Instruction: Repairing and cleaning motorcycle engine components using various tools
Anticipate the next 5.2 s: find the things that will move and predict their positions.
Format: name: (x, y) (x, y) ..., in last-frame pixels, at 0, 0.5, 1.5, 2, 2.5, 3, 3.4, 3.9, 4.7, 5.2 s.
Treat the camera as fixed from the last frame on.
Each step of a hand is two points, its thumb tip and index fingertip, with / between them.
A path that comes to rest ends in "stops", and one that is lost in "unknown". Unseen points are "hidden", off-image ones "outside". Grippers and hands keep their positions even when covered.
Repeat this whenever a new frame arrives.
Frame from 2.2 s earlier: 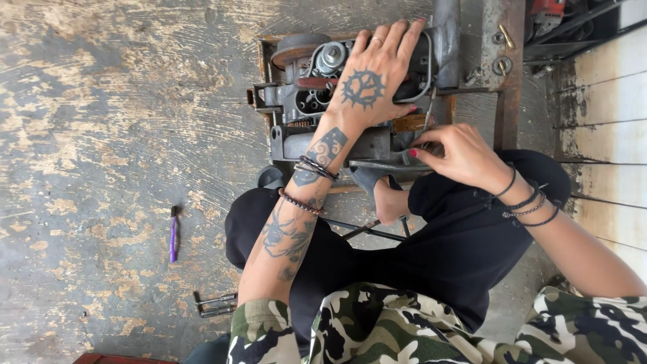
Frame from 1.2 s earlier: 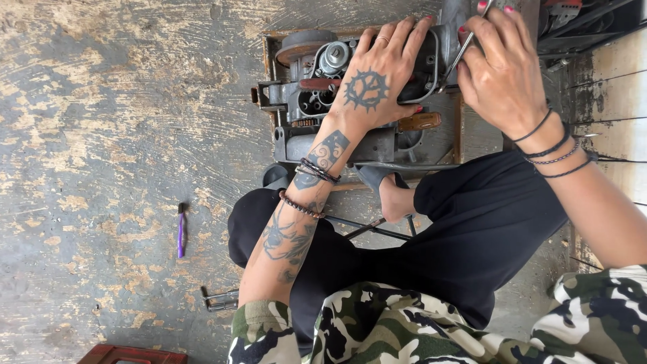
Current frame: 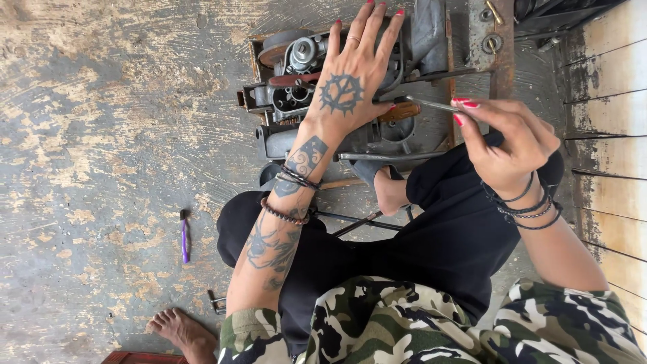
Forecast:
silver open-end wrench: (437, 104) (458, 69) (439, 88) (428, 115) (414, 100) (410, 97) (411, 94) (411, 91) (413, 69) (412, 51)
left hand: (398, 102)/(399, 13) (426, 79)/(414, 80) (395, 79)/outside (408, 58)/(389, 5) (414, 43)/(397, 2) (412, 47)/(393, 3) (409, 49)/(393, 4) (407, 52)/(391, 6) (403, 56)/(389, 9) (400, 59)/(389, 8)
right hand: (459, 106)/(471, 106) (488, 49)/(500, 36) (446, 92)/(442, 91) (430, 127)/(427, 117) (414, 112)/(413, 105) (413, 108)/(411, 104) (410, 99)/(405, 106) (408, 89)/(409, 100) (406, 75)/(407, 68) (414, 48)/(413, 28)

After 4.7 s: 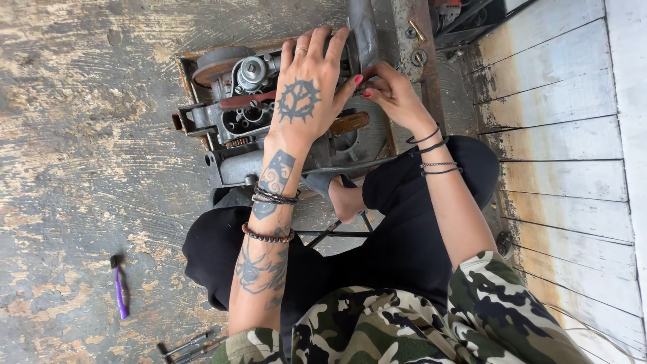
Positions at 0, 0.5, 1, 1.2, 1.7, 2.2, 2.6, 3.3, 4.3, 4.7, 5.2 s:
silver open-end wrench: (366, 83) (365, 67) (378, 52) (383, 95) (368, 123) (378, 105) (372, 60) (381, 96) (372, 110) (378, 94) (374, 81)
small metal sleeve nut: hidden hidden hidden (364, 89) (366, 86) (364, 91) (365, 89) (375, 72) (355, 92) stops
left hand: (360, 72)/(343, 28) (357, 75)/(343, 28) (353, 78)/(344, 26) (357, 74)/(345, 27) (361, 71)/(347, 27) (359, 74)/(345, 27) (359, 74)/(347, 28) (363, 70)/(352, 23) (366, 70)/(359, 24) (358, 72)/(351, 26) (356, 76)/(347, 29)
right hand: (361, 90)/(360, 82) (367, 64)/(364, 46) (368, 44)/(390, 6) (381, 96)/(381, 82) (367, 160)/(368, 149) (381, 116)/(379, 110) (378, 47)/(377, 38) (361, 124)/(376, 101) (379, 133)/(375, 126) (382, 92)/(385, 98) (376, 62)/(376, 71)

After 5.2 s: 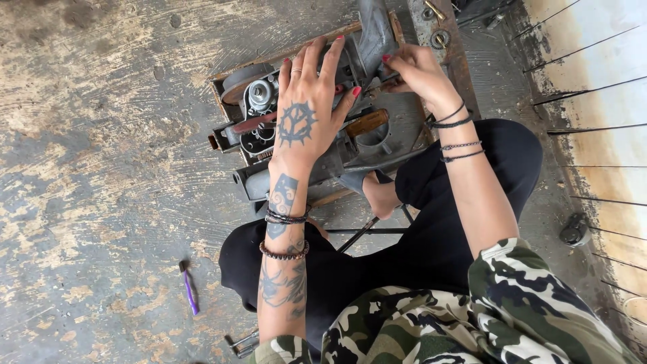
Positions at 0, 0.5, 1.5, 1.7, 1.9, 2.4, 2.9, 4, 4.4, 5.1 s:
silver open-end wrench: (385, 79) (375, 51) (384, 120) (383, 113) (386, 113) (381, 105) (386, 100) (384, 130) (378, 113) (381, 84)
right hand: (384, 60)/(386, 68) (373, 5)/outside (386, 136)/(388, 142) (378, 120)/(387, 126) (380, 116)/(391, 127) (370, 112)/(382, 110) (383, 108)/(395, 100) (389, 135)/(379, 126) (387, 130)/(367, 122) (390, 101)/(380, 101)

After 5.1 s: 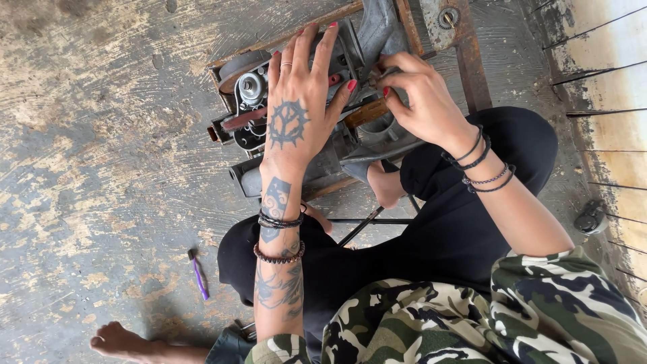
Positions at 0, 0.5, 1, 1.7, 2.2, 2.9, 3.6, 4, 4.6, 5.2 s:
silver open-end wrench: (378, 73) (384, 52) (376, 29) (329, 27) (322, 39) (332, 49) (330, 49) (328, 47) (315, 15) (315, 25)
small metal sleeve nut: (367, 81) (367, 80) (368, 80) (371, 80) (370, 76) (373, 72) (373, 75) (374, 74) (378, 67) (379, 77)
left hand: (353, 76)/(333, 27) (353, 79)/(334, 28) (370, 68)/(374, 68) (315, 42)/(328, 27) (314, 55)/(322, 27) (330, 55)/(330, 53) (333, 54)/(327, 59) (332, 54)/(327, 58) (320, 17)/(315, 23) (315, 26)/(317, 26)
right hand: (388, 91)/(377, 92) (396, 59)/(399, 52) (386, 34)/(367, 10) (375, 93)/(379, 67) (371, 91)/(377, 90) (372, 83)/(386, 81) (371, 88)/(389, 74) (373, 85)/(382, 73) (372, 70)/(388, 72) (381, 83)/(388, 77)

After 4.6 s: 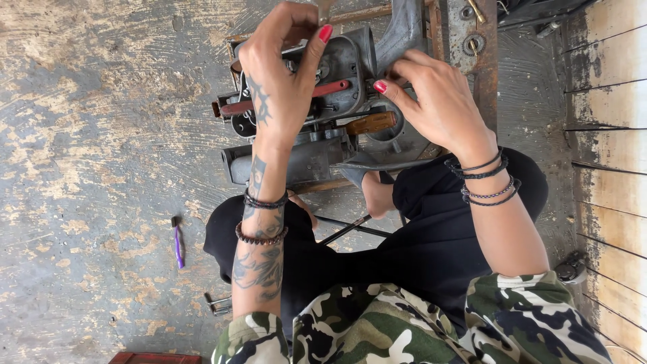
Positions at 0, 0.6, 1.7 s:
silver open-end wrench: (323, 20) (325, 28) (335, 43)
small metal sleeve nut: (384, 82) (384, 91) (438, 72)
left hand: (328, 24)/(322, 28) (325, 29)/(327, 30) (326, 61)/(330, 47)
right hand: (378, 84)/(394, 89) (384, 98)/(392, 94) (434, 77)/(444, 64)

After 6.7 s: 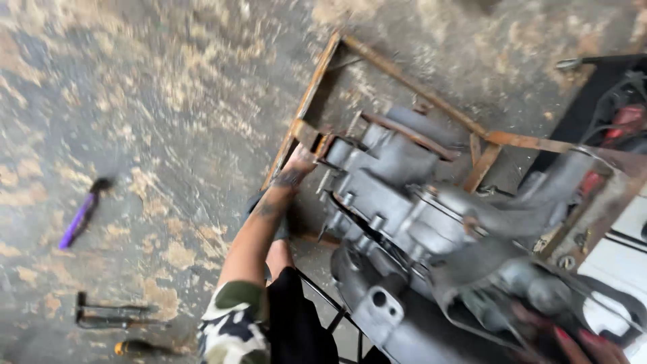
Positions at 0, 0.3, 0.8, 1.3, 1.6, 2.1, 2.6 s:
left hand: (323, 150)/(329, 138) (278, 187)/(280, 187) (226, 267)/(210, 259) unknown
right hand: (562, 347)/(560, 331) (527, 352)/(551, 305) (560, 322)/(578, 308) (507, 297)/(512, 286) (556, 359)/(550, 351) outside outside

